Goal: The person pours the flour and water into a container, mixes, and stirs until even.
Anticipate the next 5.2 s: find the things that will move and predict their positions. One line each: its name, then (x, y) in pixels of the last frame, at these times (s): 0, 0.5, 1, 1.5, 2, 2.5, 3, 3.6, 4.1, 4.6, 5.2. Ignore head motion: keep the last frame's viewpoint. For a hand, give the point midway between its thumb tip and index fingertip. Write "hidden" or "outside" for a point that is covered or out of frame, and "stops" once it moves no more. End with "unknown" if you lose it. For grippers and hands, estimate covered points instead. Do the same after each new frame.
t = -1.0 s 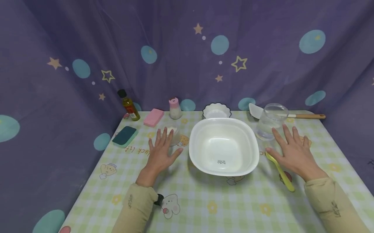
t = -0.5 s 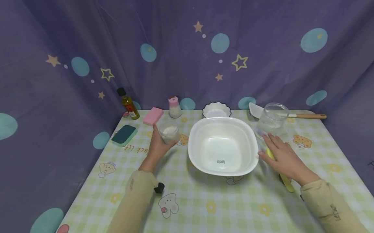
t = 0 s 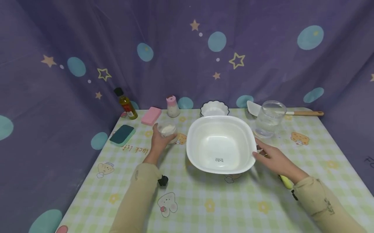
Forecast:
small clear cup of flour: (168, 131) (167, 130) (167, 122) (182, 120) (198, 122) (206, 128) (208, 131) (209, 131) (209, 131) (210, 132) (210, 128)
left hand: (162, 128) (162, 127) (164, 122) (178, 120) (192, 121) (201, 127) (205, 128) (206, 123) (207, 125) (208, 124) (204, 127)

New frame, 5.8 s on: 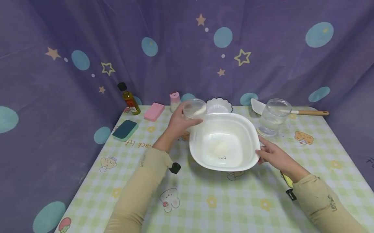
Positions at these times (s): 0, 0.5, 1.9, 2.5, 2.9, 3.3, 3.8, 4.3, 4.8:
small clear cup of flour: (195, 112) (177, 110) (170, 127) stops
left hand: (192, 110) (173, 106) (161, 123) (190, 143) (197, 147) stops
right hand: (251, 141) (251, 141) (251, 141) (251, 141) (265, 137) (285, 121) (277, 116) (273, 115) (270, 114)

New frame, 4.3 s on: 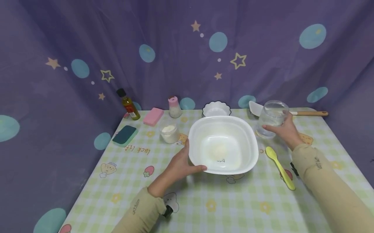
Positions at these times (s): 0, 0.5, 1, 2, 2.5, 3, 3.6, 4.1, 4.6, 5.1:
large clear plastic cup: (272, 119) (271, 119) (272, 118) (274, 116) (268, 114) (267, 114) (266, 114) (263, 115) (256, 116) (253, 118)

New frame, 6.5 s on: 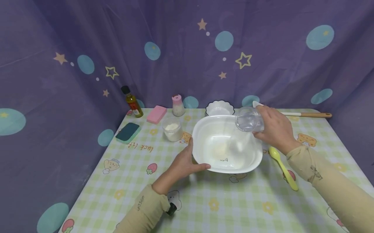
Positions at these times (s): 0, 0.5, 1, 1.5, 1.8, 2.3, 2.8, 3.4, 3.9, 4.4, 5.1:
large clear plastic cup: (250, 120) (250, 120) (249, 120) (249, 120) (249, 120) (248, 120) (248, 120) (249, 120) (249, 119) (257, 112) (278, 117)
right hand: (252, 120) (252, 120) (252, 120) (252, 120) (252, 120) (251, 119) (251, 119) (251, 119) (252, 119) (256, 115) (273, 115)

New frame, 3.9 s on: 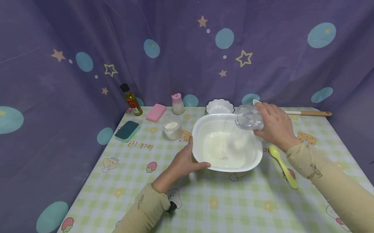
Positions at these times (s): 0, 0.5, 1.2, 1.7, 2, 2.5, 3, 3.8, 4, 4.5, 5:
large clear plastic cup: (250, 118) (257, 111) (279, 115) (277, 120) stops
yellow plastic spoon: (283, 167) (283, 167) (283, 167) (283, 167) (283, 167) (283, 167) (283, 167) (283, 167) (282, 164) (281, 164) (284, 151)
right hand: (252, 117) (256, 113) (274, 113) (272, 117) (274, 118) (282, 124) (281, 143) (284, 173) (284, 176) (283, 178) (285, 166)

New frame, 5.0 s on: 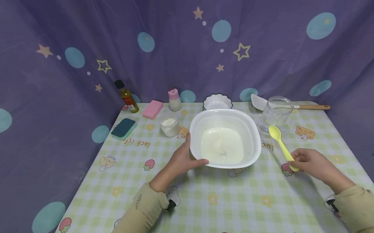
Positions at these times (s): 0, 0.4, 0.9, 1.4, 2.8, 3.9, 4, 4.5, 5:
yellow plastic spoon: (283, 148) (280, 132) (260, 126) (239, 129) (227, 137) (227, 135) (227, 133) (242, 130) (238, 146)
right hand: (283, 162) (284, 144) (267, 131) (247, 130) (232, 133) (231, 132) (231, 130) (245, 126) (242, 138)

